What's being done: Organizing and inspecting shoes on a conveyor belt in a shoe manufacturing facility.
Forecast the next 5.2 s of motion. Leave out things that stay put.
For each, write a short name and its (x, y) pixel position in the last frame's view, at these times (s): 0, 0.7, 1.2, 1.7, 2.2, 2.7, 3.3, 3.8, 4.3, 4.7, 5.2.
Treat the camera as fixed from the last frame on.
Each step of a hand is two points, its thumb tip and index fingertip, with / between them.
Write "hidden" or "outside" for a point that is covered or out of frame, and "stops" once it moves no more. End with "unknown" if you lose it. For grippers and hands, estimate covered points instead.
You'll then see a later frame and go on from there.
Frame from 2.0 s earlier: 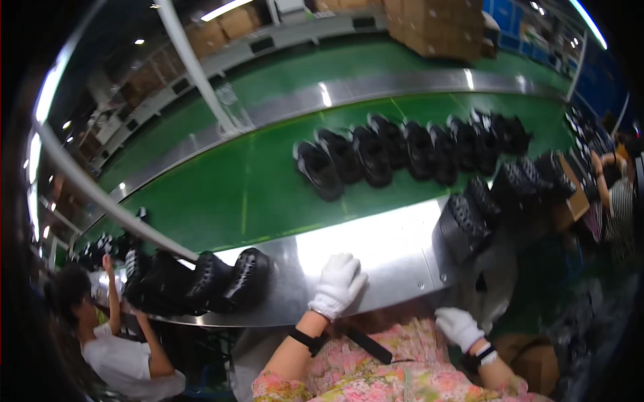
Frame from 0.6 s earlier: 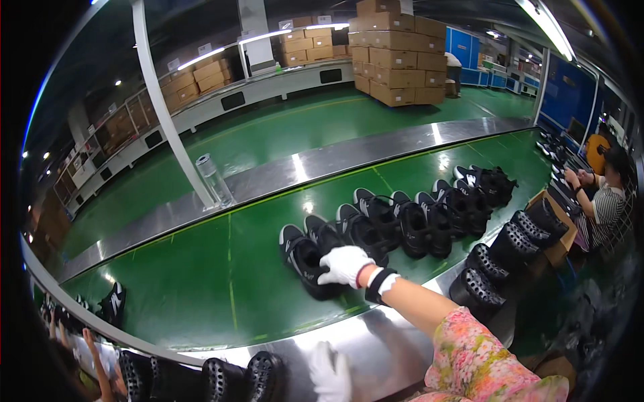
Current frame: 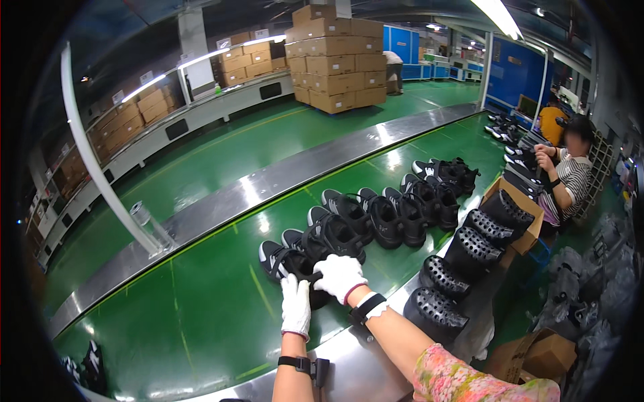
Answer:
black and grey sneaker: (283, 266) (297, 361) (295, 369) stops
black and grey sneaker: (307, 252) (351, 369) (363, 378) (358, 396) (358, 396) (353, 373) (364, 368) (364, 364) (356, 359) (358, 365) (368, 385)
black perforated plastic shoe insert: (439, 309) (439, 309) (439, 308) (452, 308) outside (409, 368) hidden hidden hidden hidden hidden
left hand: (306, 283)/(294, 275) (311, 381)/(284, 366) outside/(377, 395) outside/(333, 393) (336, 400)/(311, 378) (345, 357)/(336, 346) (372, 359)/(357, 360) (371, 377)/(325, 355) (357, 359)/(334, 355) (362, 374)/(333, 361) (359, 399)/(355, 390)
right hand: (318, 284)/(319, 272) outside/(346, 401) (465, 325)/(452, 318) (470, 342)/(467, 337) outside/(362, 394) (424, 385)/(424, 357) (383, 376)/(381, 358) (394, 377)/(381, 341) (367, 365)/(363, 354) (368, 369)/(369, 352) (401, 389)/(398, 383)

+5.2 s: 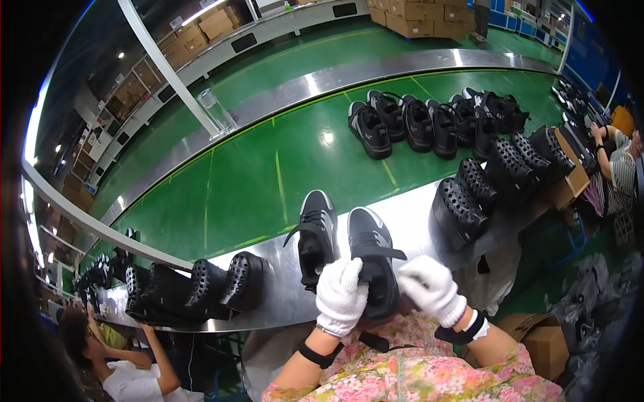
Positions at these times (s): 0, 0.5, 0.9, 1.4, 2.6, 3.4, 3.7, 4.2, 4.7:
black and grey sneaker: (316, 236) (316, 236) (316, 236) (316, 236) (316, 236) (316, 236) (305, 244) (318, 256) (315, 264)
black and grey sneaker: (372, 261) (370, 263) (365, 260) (378, 236) (376, 227) stops
black perforated plastic shoe insert: (240, 279) (240, 279) (240, 279) (240, 279) (240, 286) (293, 259) (349, 259) hidden hidden
left hand: (361, 278)/(358, 259) (346, 281)/(346, 269) (349, 277)/(346, 264) (292, 290)/(272, 277) (258, 320)/(236, 303) (273, 284)/(270, 268) (306, 252)/(295, 229) (323, 259)/(319, 250) (326, 282)/(299, 265)
right hand: (402, 277)/(401, 270) (393, 263)/(389, 260) (390, 282)/(392, 271) (401, 231)/(394, 212) (265, 305)/(256, 293) (304, 293)/(307, 246) (367, 276)/(369, 244) (316, 285)/(331, 259) (325, 278)/(325, 248)

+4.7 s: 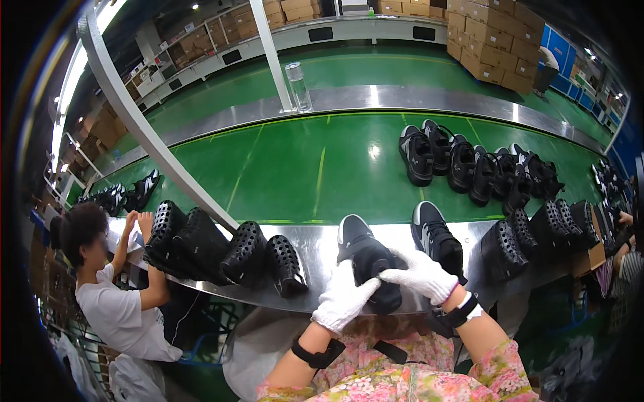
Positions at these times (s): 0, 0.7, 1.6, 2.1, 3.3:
black and grey sneaker: (368, 261) (368, 268) (368, 272) (392, 260) (283, 179)
black and grey sneaker: (438, 242) (438, 242) (438, 242) (437, 250) (314, 171)
black and grey sneaker: (417, 155) (417, 155) (417, 155) (417, 155) (397, 145)
black and grey sneaker: (438, 147) (438, 147) (438, 147) (438, 147) (421, 139)
left hand: (376, 281)/(352, 258) (377, 277)/(372, 260) (361, 304)/(359, 287) (391, 274)/(372, 246) (351, 292)/(351, 280)
right hand: (380, 276)/(384, 249) (381, 259)/(377, 251) (382, 267)/(378, 259) (426, 307)/(428, 275) (405, 157)/(413, 149)

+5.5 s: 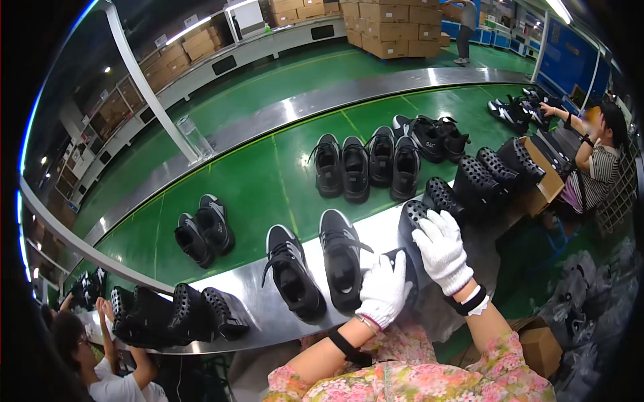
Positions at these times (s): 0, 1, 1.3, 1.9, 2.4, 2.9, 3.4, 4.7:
black and grey sneaker: (342, 259) (342, 259) (342, 259) (342, 259) (342, 259) (342, 259) (340, 274) (341, 272)
black perforated plastic shoe insert: (416, 221) hidden hidden (368, 315) (339, 329) (388, 300) (376, 292) hidden
left hand: (403, 284)/(394, 252) (388, 294)/(385, 280) (397, 298)/(384, 280) (356, 305)/(361, 290) (280, 309)/(312, 291) (326, 282)/(326, 270) (340, 266)/(337, 255) (355, 292)/(328, 267)
right hand: (421, 244)/(418, 233) (384, 258)/(389, 256) (381, 261)/(383, 257) (378, 316)/(370, 275) (363, 351)/(356, 304) (394, 327)/(399, 295) (384, 310)/(386, 279) (366, 294)/(353, 259)

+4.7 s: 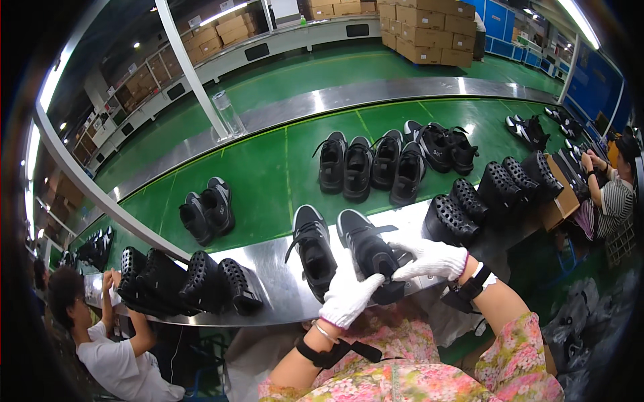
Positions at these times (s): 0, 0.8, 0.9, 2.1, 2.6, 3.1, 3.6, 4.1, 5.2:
black and grey sneaker: (369, 254) (370, 267) (369, 267) (358, 247) (356, 236) stops
black perforated plastic shoe insert: (240, 284) (240, 284) (240, 284) (240, 284) (239, 282) (238, 294) (312, 265) (365, 273) hidden
left hand: (379, 277)/(355, 249) (366, 286)/(366, 261) (365, 286)/(366, 263) (335, 288)/(325, 273) (250, 312)/(231, 294) (224, 305)/(220, 295) (271, 280)/(274, 269) (326, 263)/(318, 242) (315, 274)/(297, 268)
right hand: (393, 278)/(382, 244) (411, 265)/(411, 258) (411, 264)/(409, 259) (381, 279)/(385, 258) (258, 303)/(247, 287) (270, 315)/(255, 299) (326, 288)/(328, 253) (379, 270)/(384, 251) (321, 268)/(329, 252)

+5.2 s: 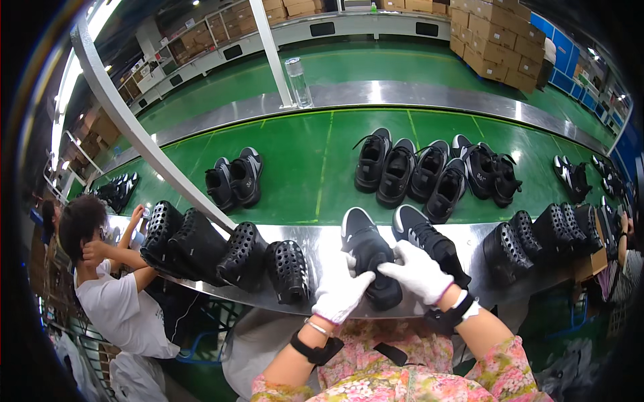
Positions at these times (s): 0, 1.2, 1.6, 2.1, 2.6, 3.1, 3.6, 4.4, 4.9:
black and grey sneaker: (370, 257) (367, 278) (371, 275) (388, 262) (347, 203) (260, 182) (271, 171) stops
black and grey sneaker: (428, 241) (428, 241) (428, 241) (427, 245) (368, 167) (287, 167) (300, 163) stops
black and grey sneaker: (372, 160) (372, 160) (372, 160) (372, 160) (372, 160) (372, 160) (372, 160) (393, 166) (401, 210)
black and grey sneaker: (396, 173) (396, 173) (396, 173) (396, 173) (396, 173) (396, 173) (396, 173) (421, 168) (449, 212)
left hand: (370, 272)/(352, 261) (349, 293)/(342, 277) (361, 309)/(358, 291) (396, 279)/(371, 252) (367, 281)/(361, 274) (367, 298)/(364, 286) (367, 303)/(364, 293) (414, 228)/(413, 215) (384, 245)/(370, 228)
right hand: (381, 268)/(389, 252) (387, 271)/(379, 262) (389, 271)/(382, 262) (430, 320)/(429, 281) (396, 192)/(391, 173) (279, 194)/(285, 178) (335, 188)/(347, 160) (428, 200)/(433, 194) (400, 269)/(407, 257)

